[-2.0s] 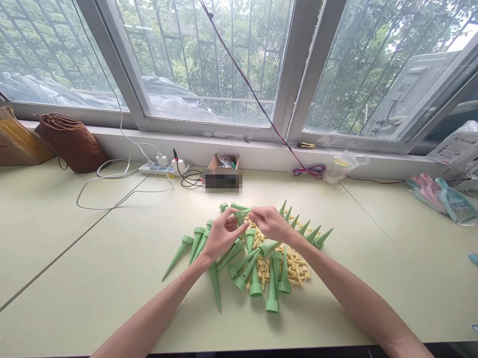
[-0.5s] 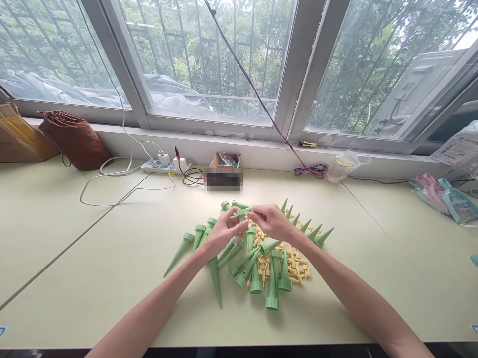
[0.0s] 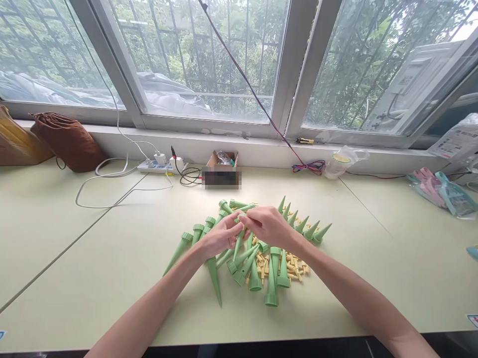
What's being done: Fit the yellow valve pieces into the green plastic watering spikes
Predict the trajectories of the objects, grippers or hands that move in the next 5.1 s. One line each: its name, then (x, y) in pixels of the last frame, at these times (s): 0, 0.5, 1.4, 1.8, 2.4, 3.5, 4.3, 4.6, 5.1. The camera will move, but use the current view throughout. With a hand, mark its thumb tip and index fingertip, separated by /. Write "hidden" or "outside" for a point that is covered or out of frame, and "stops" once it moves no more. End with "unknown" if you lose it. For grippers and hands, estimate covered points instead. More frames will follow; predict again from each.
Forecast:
green plastic watering spike: (240, 237) (240, 238) (242, 237) (242, 236) (238, 214) (270, 202) (271, 205) (271, 201) (271, 201)
left hand: (244, 223)/(249, 223) (245, 225)/(247, 224) (246, 226)/(245, 218) (246, 224)/(245, 219) (238, 207)/(229, 203) (250, 222)/(248, 225) (249, 220)/(239, 232) (249, 220)/(239, 232) (252, 223)/(241, 234)
right hand: (242, 216)/(253, 232) (244, 220)/(251, 234) (242, 220)/(249, 235) (243, 218)/(250, 233) (236, 232)/(235, 222) (274, 191)/(272, 199) (275, 193)/(273, 201) (274, 191)/(271, 191) (255, 213)/(246, 210)

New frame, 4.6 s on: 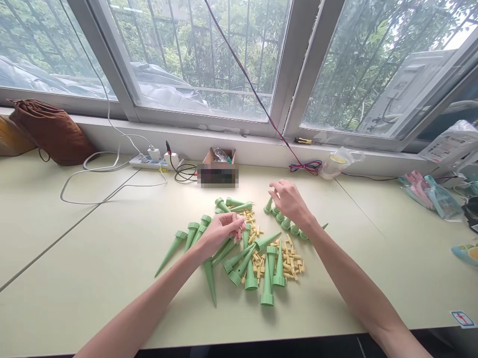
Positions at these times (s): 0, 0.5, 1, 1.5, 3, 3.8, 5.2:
green plastic watering spike: (241, 209) (241, 209) (239, 209) (245, 210) (249, 212) (236, 212) (229, 210)
left hand: (246, 219)/(235, 231) (248, 222)/(237, 233) (246, 216)/(243, 230) (246, 222)/(245, 218) (243, 215)/(242, 220) (237, 210)/(238, 209) (233, 207)/(235, 208)
right hand: (271, 191)/(268, 190) (252, 212)/(242, 209) (259, 214)/(246, 211) (257, 212)/(248, 211) (253, 212)/(252, 214) (239, 225)/(237, 211) (250, 222)/(247, 226)

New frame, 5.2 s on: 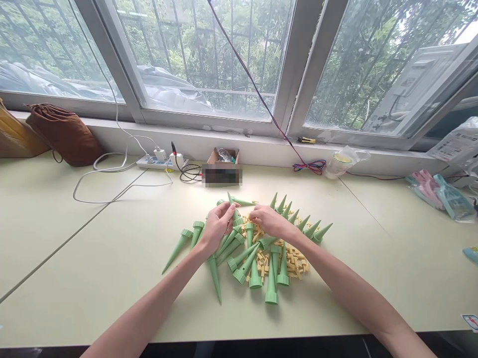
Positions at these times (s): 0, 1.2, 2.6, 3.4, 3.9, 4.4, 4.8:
right hand: (254, 221)/(251, 225) (249, 221)/(244, 220) (247, 221)/(246, 220) (249, 217)/(247, 219) (251, 207)/(246, 208) (251, 201)/(245, 204) (247, 204)/(245, 207)

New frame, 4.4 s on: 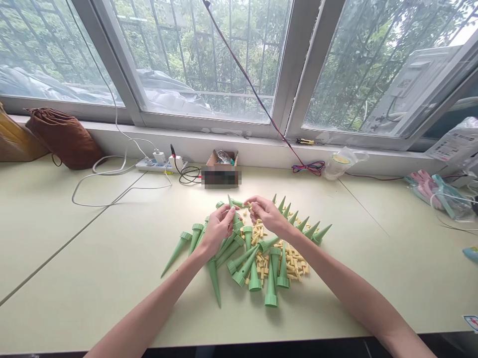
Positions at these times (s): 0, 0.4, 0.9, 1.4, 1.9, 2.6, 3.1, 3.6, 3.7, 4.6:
yellow valve piece: (247, 207) (244, 209) (242, 213) stops
left hand: (239, 208)/(241, 210) (238, 208)/(241, 209) (238, 208)/(241, 211) (241, 210)/(242, 211) (241, 211)/(241, 211) (243, 212)/(243, 212) (241, 210)/(240, 211) (245, 217)/(246, 214) (243, 214)/(243, 212) (242, 212)/(243, 211)
right hand: (250, 203)/(244, 206) (246, 206)/(244, 209) (242, 217)/(244, 221) (242, 218)/(243, 220) (243, 219)/(242, 222) (245, 214)/(254, 227) (241, 217)/(247, 223) (246, 212)/(254, 227) (244, 212)/(251, 223) (245, 214)/(254, 227)

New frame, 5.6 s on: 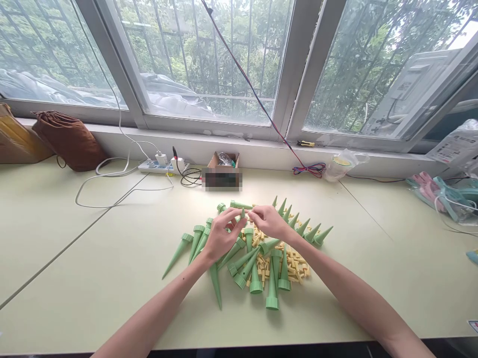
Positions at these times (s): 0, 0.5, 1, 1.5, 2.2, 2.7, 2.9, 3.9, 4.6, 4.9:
left hand: (247, 220)/(251, 216) (240, 209)/(240, 209) (248, 219)/(245, 213) (245, 216)/(240, 203) (245, 215)/(244, 223) (250, 224)/(250, 212) (243, 211)/(241, 209) (243, 215)/(240, 210) (249, 223)/(245, 205) (247, 221)/(246, 206)
right hand: (248, 213)/(258, 225) (251, 206)/(256, 218) (250, 209)/(257, 221) (250, 205)/(257, 219) (250, 209)/(257, 220) (251, 207)/(257, 220) (251, 205)/(257, 218) (244, 215)/(244, 212) (249, 206)/(256, 220) (250, 206)/(256, 219)

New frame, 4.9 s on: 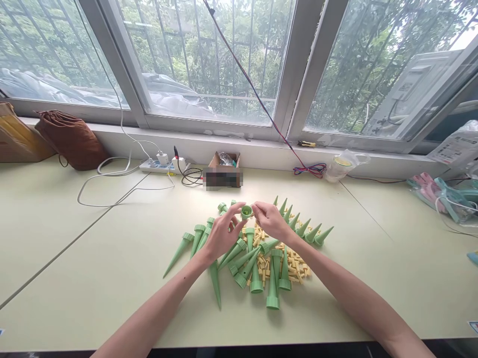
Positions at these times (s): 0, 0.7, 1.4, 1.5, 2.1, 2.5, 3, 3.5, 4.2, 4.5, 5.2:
left hand: (247, 220)/(246, 206) (242, 209)/(248, 226) (249, 222)/(248, 208) (248, 221)/(249, 209) (243, 209)/(246, 230) (245, 212)/(248, 227) (249, 222)/(246, 213) (249, 219)/(245, 206) (248, 216)/(248, 221) (251, 222)/(249, 216) (246, 211)/(254, 233)

